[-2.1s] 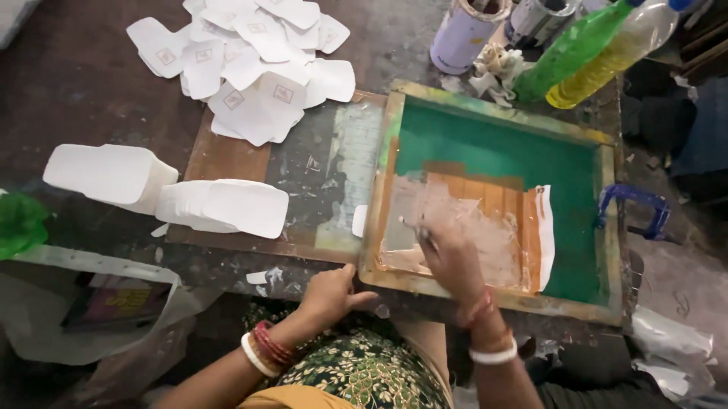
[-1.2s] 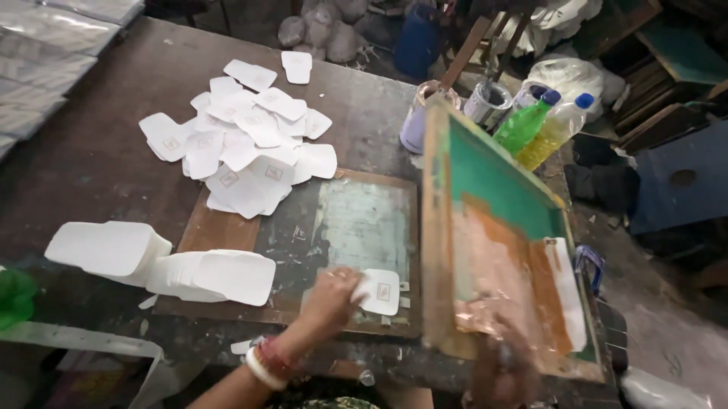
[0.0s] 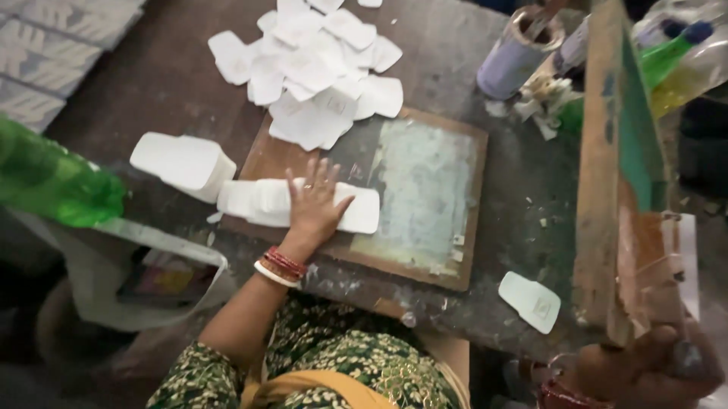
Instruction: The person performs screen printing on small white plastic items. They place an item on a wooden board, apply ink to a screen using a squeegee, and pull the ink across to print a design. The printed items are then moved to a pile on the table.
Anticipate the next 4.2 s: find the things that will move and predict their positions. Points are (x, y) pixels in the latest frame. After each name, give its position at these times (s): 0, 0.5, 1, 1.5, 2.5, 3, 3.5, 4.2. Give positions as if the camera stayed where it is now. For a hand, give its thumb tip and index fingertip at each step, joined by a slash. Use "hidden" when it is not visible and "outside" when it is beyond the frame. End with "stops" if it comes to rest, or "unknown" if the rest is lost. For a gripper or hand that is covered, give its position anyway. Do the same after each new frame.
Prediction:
wooden printing screen with green mesh: (626, 182) (624, 192) (631, 199) (545, 215) (574, 205) (585, 199) (595, 193) (580, 192)
small ink squeegee: (673, 298) (665, 310) (669, 304) (464, 268) (538, 300) (574, 299) (609, 299) (555, 300)
flat white plastic piece: (345, 208) (372, 229) (421, 232) (405, 229) (418, 240) (310, 70) stops
flat white plastic piece: hidden (325, 203) (325, 203) (325, 203) (325, 203) (333, 210) (395, 222) (416, 235)
left hand: (352, 199)/(338, 167) (387, 256)/(389, 248) (432, 270)/(444, 261) (411, 290)/(402, 285) (411, 238)/(408, 216) (360, 220)/(358, 193) (413, 255)/(423, 244) (429, 302)/(443, 290)
right hand: (664, 338)/(683, 332) (648, 347)/(668, 343) (664, 346)/(684, 344) (478, 285)/(482, 272) (537, 311)/(556, 310) unknown

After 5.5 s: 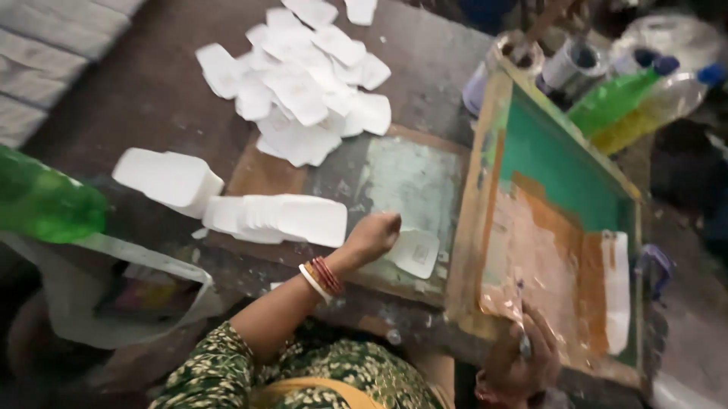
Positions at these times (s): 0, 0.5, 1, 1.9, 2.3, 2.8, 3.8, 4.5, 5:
wooden printing screen with green mesh: (548, 222) (561, 223) (572, 224) (534, 221) (506, 233) (515, 258) (595, 224) (602, 212) (606, 204)
small ink squeegee: (512, 304) (534, 306) (554, 307) (489, 295) (433, 278) (424, 269) (614, 316) (622, 309) (627, 303)
flat white plastic piece: (409, 250) (297, 98) stops
flat white plastic piece: (311, 219) (307, 222) (400, 234) (390, 246) (390, 246) (390, 246) (411, 264) hidden hidden
flat white plastic piece: hidden hidden (308, 222) (308, 222) (308, 222) (308, 222) (308, 222) (311, 222) (406, 224)
left hand: (393, 226)/(391, 223) (331, 251)/(336, 232) (411, 262)/(426, 250) (410, 312)/(411, 301) (387, 303)/(362, 289) (394, 322)/(370, 309) (397, 241)/(396, 235) (329, 235)/(330, 225) (417, 256)/(426, 247)

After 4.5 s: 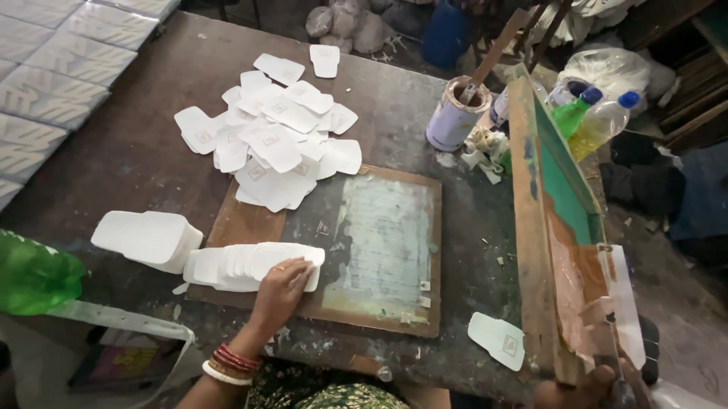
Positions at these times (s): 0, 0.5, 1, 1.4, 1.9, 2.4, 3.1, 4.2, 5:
wooden printing screen with green mesh: (560, 230) (563, 222) (565, 220) (497, 247) (481, 265) (499, 237) (509, 242) (525, 227) (479, 263)
small ink squeegee: (593, 323) (598, 317) (602, 321) (427, 307) (400, 293) (473, 316) (514, 332) (549, 323) (401, 276)
flat white plastic piece: (289, 265) (386, 257) (382, 276) (363, 283) (363, 283) (378, 284) hidden hidden hidden
flat white plastic piece: hidden (277, 264) (277, 264) (277, 264) (277, 264) (277, 264) (274, 274) (379, 283) (358, 279)
left hand: (310, 276)/(311, 266) (401, 289)/(409, 278) (401, 309)/(411, 302) (382, 335)/(384, 339) (374, 359)/(350, 347) (359, 284)/(348, 258) (308, 302)/(310, 275) (401, 311)/(410, 302) (366, 351)/(349, 337)

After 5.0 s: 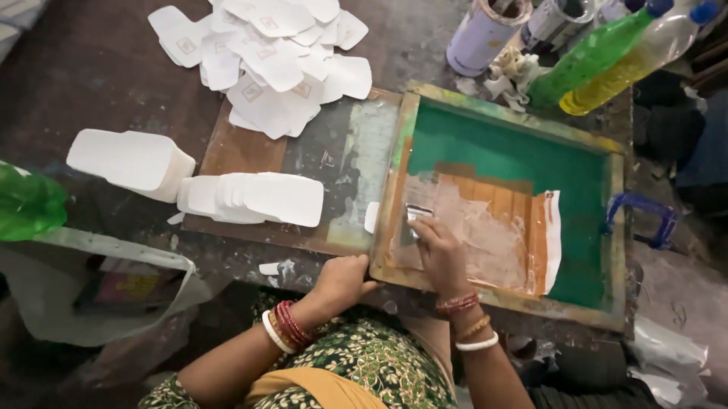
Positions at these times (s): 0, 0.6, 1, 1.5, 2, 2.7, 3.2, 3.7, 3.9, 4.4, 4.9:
wooden printing screen with green mesh: (503, 207) (530, 181) (547, 198) (550, 188) (572, 183) (538, 193) (500, 204) (501, 202) (500, 203) (539, 186) (543, 191)
small ink squeegee: (419, 216) (493, 267) (518, 275) (527, 273) (550, 273) (476, 262) (419, 251) (410, 237) (417, 261) (500, 264) (531, 272)
flat white plastic piece: (373, 217) (398, 228) (361, 155) (282, 82) stops
flat white plastic piece: (286, 198) (286, 198) (286, 198) (281, 197) (403, 203) (377, 219) (377, 219) (377, 219) (377, 219) (401, 226) (322, 111)
left hand: (376, 286)/(360, 272) (395, 253)/(393, 233) (334, 164)/(328, 161) (315, 229)/(319, 216) (415, 234)/(427, 224) (401, 259)/(406, 261) (384, 285)/(361, 268) (382, 286)/(357, 270) (391, 292)/(372, 275) (383, 222)/(383, 213) (325, 144)/(305, 126)
right hand: (420, 242)/(412, 224) (491, 286)/(502, 278) (524, 301)/(535, 293) (517, 296)/(534, 299) (551, 296)/(566, 294) (479, 278)/(487, 272) (422, 257)/(427, 252) (417, 255)/(410, 243) (426, 281)/(424, 267) (510, 285)/(521, 281) (537, 294)/(549, 290)

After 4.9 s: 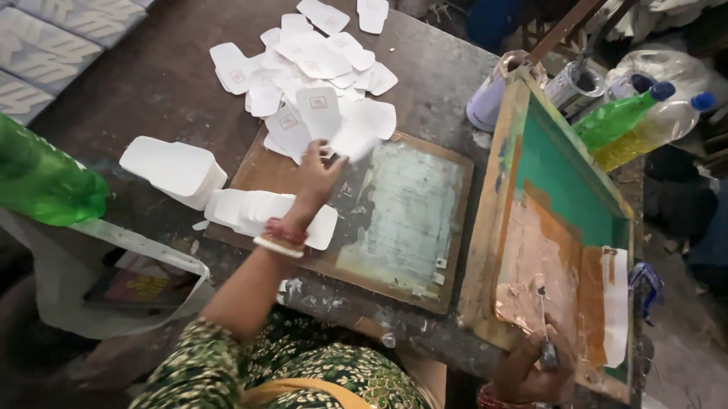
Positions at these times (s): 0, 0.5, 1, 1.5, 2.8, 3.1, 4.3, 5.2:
wooden printing screen with green mesh: (552, 233) (554, 243) (571, 235) (573, 220) (525, 238) (536, 215) (563, 219) (511, 240)
small ink squeegee: (535, 309) (521, 313) (542, 308) (569, 309) (476, 304) (511, 293) (571, 315) (417, 261)
flat white plastic piece: (355, 136) (358, 90) stops
flat white plastic piece: (307, 223) (328, 232) (394, 234) (406, 246) (402, 252) (407, 249) (293, 103) (293, 103)
flat white plastic piece: hidden (336, 220) (336, 220) (336, 220) (336, 220) (336, 220) (400, 250) (384, 238)
left hand: (351, 167)/(335, 149) (346, 258)/(346, 251) (410, 266)/(419, 253) (420, 279)/(430, 273) (407, 316)/(409, 301) (388, 235)/(385, 224) (417, 285)/(426, 280) (383, 309)/(361, 291)
right hand: (539, 331)/(552, 329) (533, 336)/(550, 332) (548, 334)/(564, 331) (577, 337)/(589, 337) (469, 309)/(478, 302) (519, 314)/(533, 309) (575, 349)/(589, 349) (415, 284)/(414, 266)

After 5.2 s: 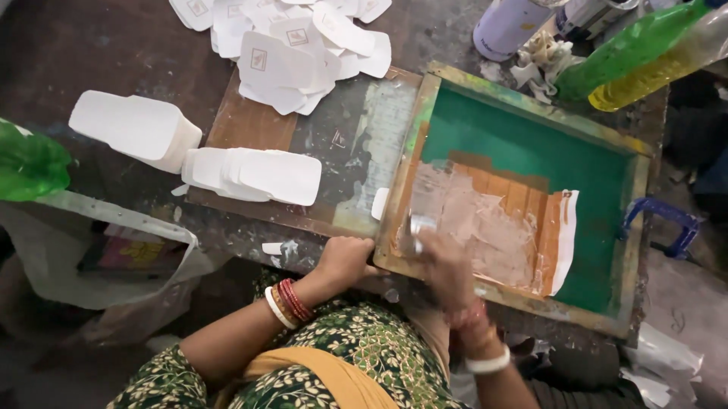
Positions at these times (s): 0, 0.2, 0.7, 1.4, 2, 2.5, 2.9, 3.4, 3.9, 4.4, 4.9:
wooden printing screen with green mesh: (518, 199) (517, 200) (548, 183) (578, 176) (586, 175) (513, 202) (511, 204) (544, 180) (561, 175) (572, 178) (576, 167)
small ink squeegee: (419, 227) (427, 249) (510, 263) (570, 271) (587, 277) (434, 248) (421, 225) (516, 262) (552, 264) (564, 267) (582, 276)
flat white plastic piece: (381, 203) (381, 203) (409, 220) hidden hidden hidden hidden hidden hidden hidden hidden
flat white plastic piece: (281, 176) (281, 176) (281, 176) (296, 180) (399, 215) (380, 210) (380, 210) (406, 220) outside hidden hidden
flat white plastic piece: hidden hidden hidden hidden (272, 182) (272, 182) (272, 182) (272, 182) (272, 182) (334, 201) (399, 214)
left hand: (386, 276)/(362, 259) (393, 279)/(373, 262) (379, 196)/(378, 189) (326, 207)/(324, 200) (411, 246)/(426, 237) (394, 278)/(379, 271) (384, 283)/(360, 266) (397, 230)/(388, 209) (310, 116)/(292, 101) (353, 228)/(355, 216) (411, 247)/(424, 237)
right hand: (418, 251)/(416, 233) (434, 272)/(434, 256) (517, 284)/(529, 278) (571, 303)/(577, 301) (590, 307)/(604, 305) (446, 252)/(450, 243) (428, 244)/(421, 232) (523, 280)/(534, 275) (558, 296)/(568, 291) (570, 302)/(577, 299) (590, 308)/(600, 308)

